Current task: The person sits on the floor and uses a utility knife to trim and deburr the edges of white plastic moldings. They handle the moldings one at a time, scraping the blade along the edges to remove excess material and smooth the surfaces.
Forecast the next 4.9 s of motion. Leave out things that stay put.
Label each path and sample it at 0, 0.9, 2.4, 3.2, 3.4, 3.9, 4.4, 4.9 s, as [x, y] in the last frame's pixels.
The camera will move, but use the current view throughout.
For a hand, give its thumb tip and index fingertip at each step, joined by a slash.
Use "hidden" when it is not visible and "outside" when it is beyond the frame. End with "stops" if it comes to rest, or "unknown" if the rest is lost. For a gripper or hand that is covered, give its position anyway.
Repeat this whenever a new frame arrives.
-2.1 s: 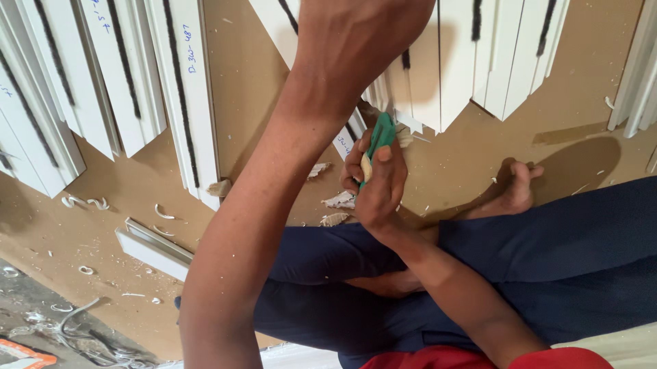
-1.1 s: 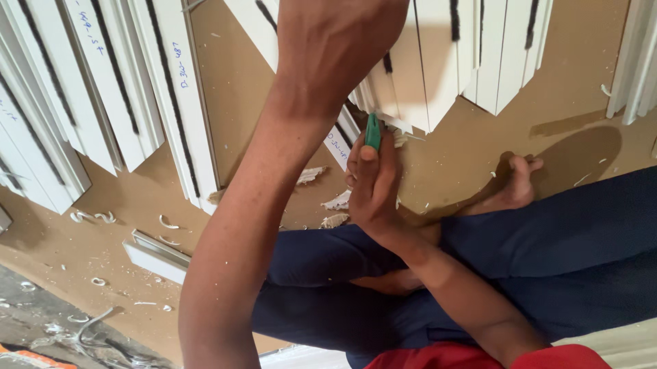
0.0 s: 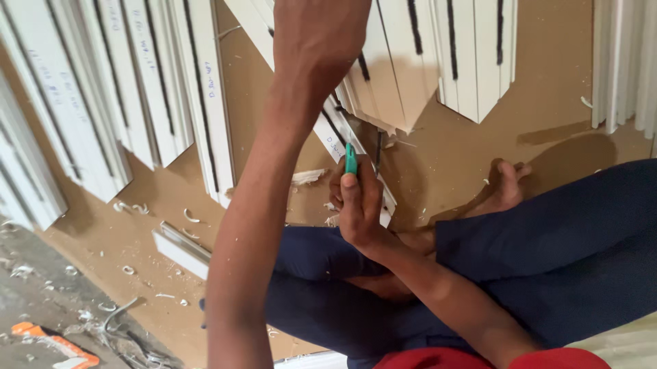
green utility knife: [351, 164] [421, 224] [405, 177] [418, 169] [419, 165] [413, 186] [414, 236] [376, 248]
white mitered molding with black strip: [331, 118] [331, 118] [331, 118] [331, 118] [331, 118] [331, 118] [324, 128] [302, 211]
thin curved gray strip: [378, 149] [378, 149] [378, 149] [368, 154] [297, 147] [172, 266] [172, 266] hidden
crumpled paper scrap: [333, 206] [365, 203] [358, 169] [309, 158] stops
left hand: [353, 1]/[351, 11] [351, 207]/[356, 188] [330, 183]/[291, 171] [351, 166]/[331, 161] [300, 181]/[299, 173] [369, 167]/[334, 169] [361, 150]/[347, 144] [274, 205]/[326, 198]
right hand: [348, 177]/[340, 181] [420, 232]/[407, 222] [402, 180]/[393, 174] [418, 161]/[403, 164] [422, 157]/[405, 161] [407, 176]/[402, 176] [414, 234]/[399, 221] [373, 256]/[370, 236]

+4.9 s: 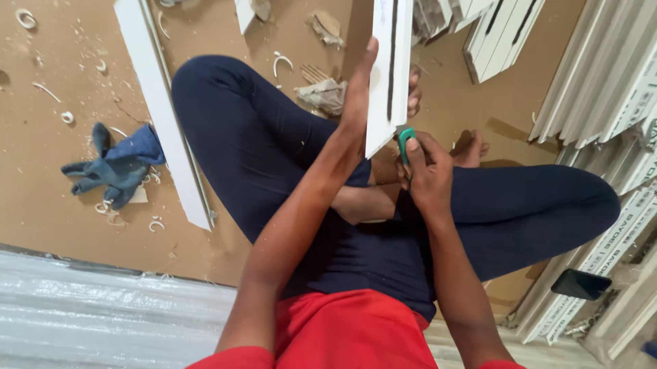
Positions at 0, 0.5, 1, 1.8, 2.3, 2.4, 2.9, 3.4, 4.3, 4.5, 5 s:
green utility knife: [407, 146] [398, 145] [392, 146] [395, 145] [379, 155] [384, 157] [394, 145] [365, 166] [386, 150] [386, 153] [418, 160]
white mitered molding with black strip: [390, 62] [387, 75] [384, 79] [383, 81] [384, 82] [384, 82] [384, 87] [384, 87] [380, 89] [379, 89] [386, 84]
left hand: [369, 44]/[409, 69] [354, 46]/[408, 60] [362, 51]/[406, 65] [362, 49]/[404, 66] [363, 48]/[405, 65] [363, 49]/[404, 61] [363, 50]/[403, 64] [364, 50]/[403, 65] [362, 52]/[398, 67] [360, 53]/[396, 66] [365, 49]/[402, 63]
right hand: [411, 141]/[399, 141] [399, 141]/[394, 140] [390, 147]/[389, 145] [394, 142]/[391, 137] [380, 153]/[387, 144] [384, 152]/[387, 144] [393, 142]/[392, 135] [369, 163]/[377, 154] [385, 149]/[387, 140] [387, 151]/[386, 144] [416, 155]/[409, 142]

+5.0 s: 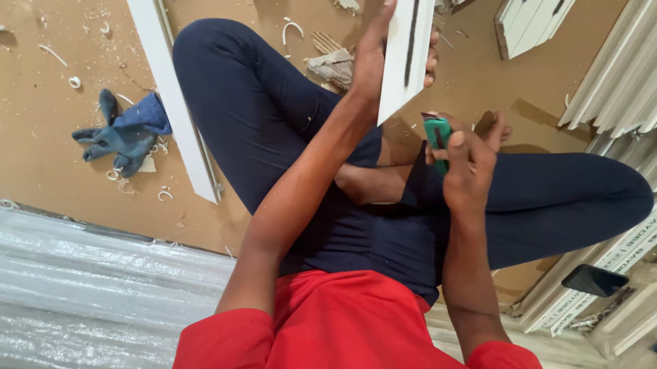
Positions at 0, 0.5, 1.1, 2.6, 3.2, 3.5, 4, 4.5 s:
green utility knife: [438, 139] [415, 151] [415, 152] [424, 152] [463, 110] [458, 153] [418, 152] [421, 147]
white mitered molding with black strip: [408, 49] [421, 56] [423, 65] [425, 64] [425, 62] [415, 58] [413, 61] [419, 63]
left hand: [385, 3]/[429, 21] [393, 17]/[439, 26] [398, 20]/[443, 33] [399, 28]/[443, 38] [401, 32]/[442, 40] [389, 36]/[435, 46] [392, 28]/[426, 42] [411, 29]/[429, 43]
right hand: [436, 134]/[430, 118] [410, 156]/[419, 138] [409, 159]/[418, 139] [415, 156]/[428, 138] [475, 123]/[485, 113] [451, 164]/[467, 144] [410, 158]/[422, 142] [414, 151]/[428, 135]

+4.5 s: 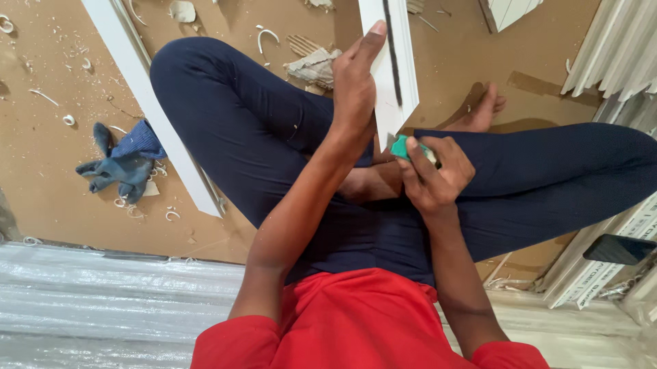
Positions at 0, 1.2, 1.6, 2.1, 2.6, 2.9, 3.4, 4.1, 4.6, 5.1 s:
green utility knife: [404, 149] [407, 144] [448, 115] [401, 142] [398, 139] [399, 132] [412, 122] [419, 127] [392, 133] [366, 162]
white mitered molding with black strip: [392, 62] [385, 62] [375, 56] [375, 58] [373, 58] [374, 57] [366, 51] [378, 62] [377, 68] [377, 70]
left hand: [378, 29]/[401, 39] [376, 33]/[398, 41] [362, 32]/[386, 46] [363, 29]/[387, 41] [362, 28]/[386, 42] [362, 28]/[386, 48] [354, 24]/[382, 44] [371, 33]/[388, 44] stops
right hand: [399, 152]/[410, 136] [401, 150]/[410, 132] [444, 124]/[459, 111] [396, 149]/[402, 130] [395, 145]/[401, 126] [393, 142]/[403, 124] [408, 134]/[418, 114] [437, 117]/[407, 119] [402, 125]/[389, 148] [374, 158]/[389, 171]

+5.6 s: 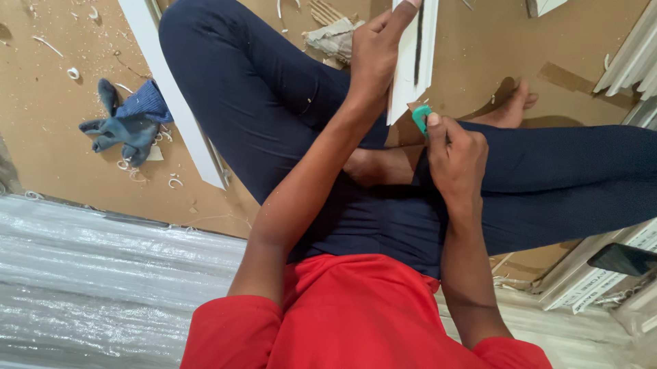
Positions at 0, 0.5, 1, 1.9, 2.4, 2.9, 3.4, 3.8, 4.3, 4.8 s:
green utility knife: [422, 119] [416, 121] [423, 114] [421, 115] [412, 124] [415, 117] [422, 138] [450, 119] [443, 151] [509, 152]
white mitered molding with black strip: [414, 51] [412, 51] [413, 51] [416, 54] [415, 55] [413, 77] [429, 88] outside outside [492, 7]
left hand: [411, 3]/[418, 34] [409, 3]/[418, 34] [408, 4]/[413, 37] [408, 6]/[417, 34] [411, 6]/[422, 31] [402, 9]/[411, 23] [418, 38]/[426, 62] [447, 13]/[458, 8] [466, 27]/[474, 40] [500, 57]/[497, 41]
right hand: [433, 114]/[435, 136] [428, 116]/[428, 131] [433, 111]/[432, 131] [429, 117]/[431, 136] [423, 121]/[428, 136] [405, 126]/[409, 128] [424, 101]/[425, 102] [459, 131]/[455, 128] [459, 148]/[455, 159] [510, 150]/[494, 141]

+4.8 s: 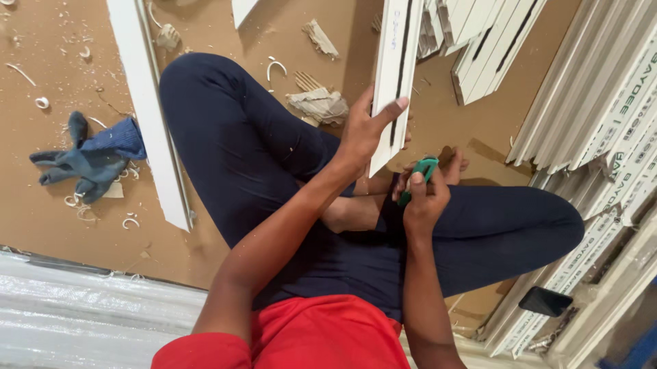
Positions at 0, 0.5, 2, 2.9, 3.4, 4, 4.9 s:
green utility knife: [419, 177] [406, 186] [451, 206] [535, 198] [531, 170] [417, 156] [369, 183]
white mitered molding with black strip: [396, 67] [398, 78] [408, 51] [472, 158] [391, 47] [371, 43] [350, 71]
left hand: [404, 101]/[403, 92] [379, 85]/[408, 82] [392, 111]/[406, 95] [384, 142]/[449, 97] [396, 103]/[403, 107] [392, 107]/[394, 84] [365, 86]/[380, 84]
right hand: [419, 174]/[409, 170] [401, 188]/[424, 159] [442, 200]/[448, 180] [519, 161]/[527, 182] [507, 122]/[517, 141] [382, 154]/[398, 152] [377, 183]/[357, 186]

